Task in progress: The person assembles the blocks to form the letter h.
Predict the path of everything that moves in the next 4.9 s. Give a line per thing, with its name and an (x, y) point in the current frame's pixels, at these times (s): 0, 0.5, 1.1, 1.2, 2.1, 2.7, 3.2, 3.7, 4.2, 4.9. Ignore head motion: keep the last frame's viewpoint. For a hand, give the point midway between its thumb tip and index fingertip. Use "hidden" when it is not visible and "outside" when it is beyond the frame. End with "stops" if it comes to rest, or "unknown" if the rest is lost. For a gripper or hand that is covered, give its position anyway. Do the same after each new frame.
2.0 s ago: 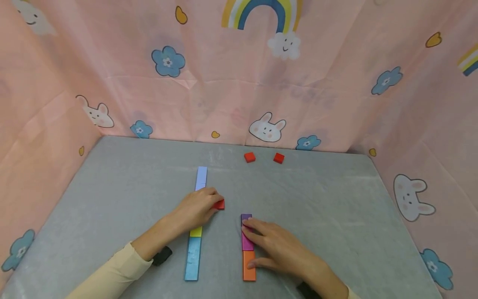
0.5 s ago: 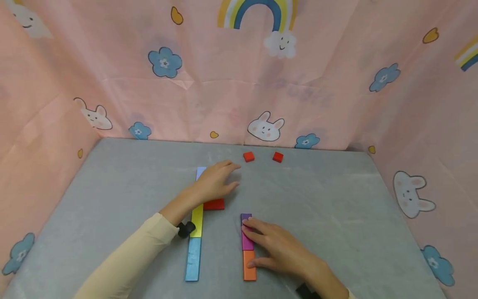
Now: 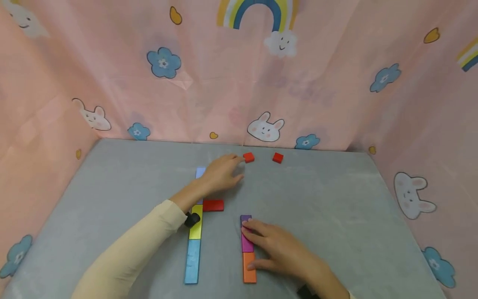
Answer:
small red square block: (249, 157) (249, 157) (250, 158) (251, 158) (245, 168) (236, 180) (233, 195) (231, 201) (230, 204) (230, 206)
left hand: (251, 168) (254, 163) (259, 161) (259, 162) (254, 170) (246, 183) (244, 195) (243, 203) (241, 206) (240, 206)

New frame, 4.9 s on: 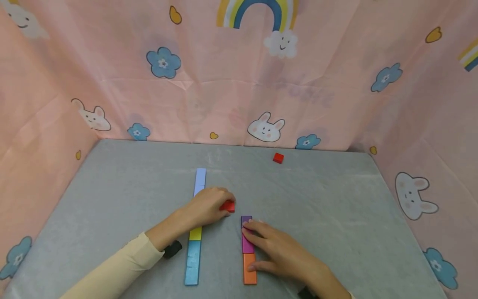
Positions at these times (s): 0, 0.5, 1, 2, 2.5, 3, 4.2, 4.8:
left hand: (240, 207) (239, 206) (239, 207) (247, 178) (262, 176) (270, 173) (289, 164) (280, 171)

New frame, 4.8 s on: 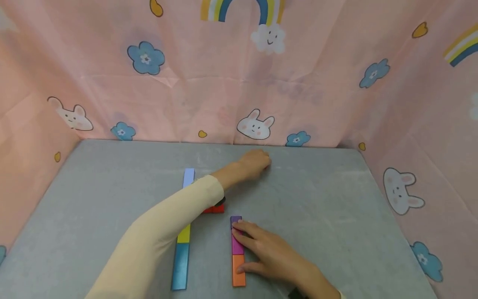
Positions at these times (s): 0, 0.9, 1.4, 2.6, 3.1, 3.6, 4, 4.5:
small red square block: hidden (255, 181) (237, 199) (232, 208) stops
left hand: (270, 169) (261, 182) (247, 198) (242, 209) stops

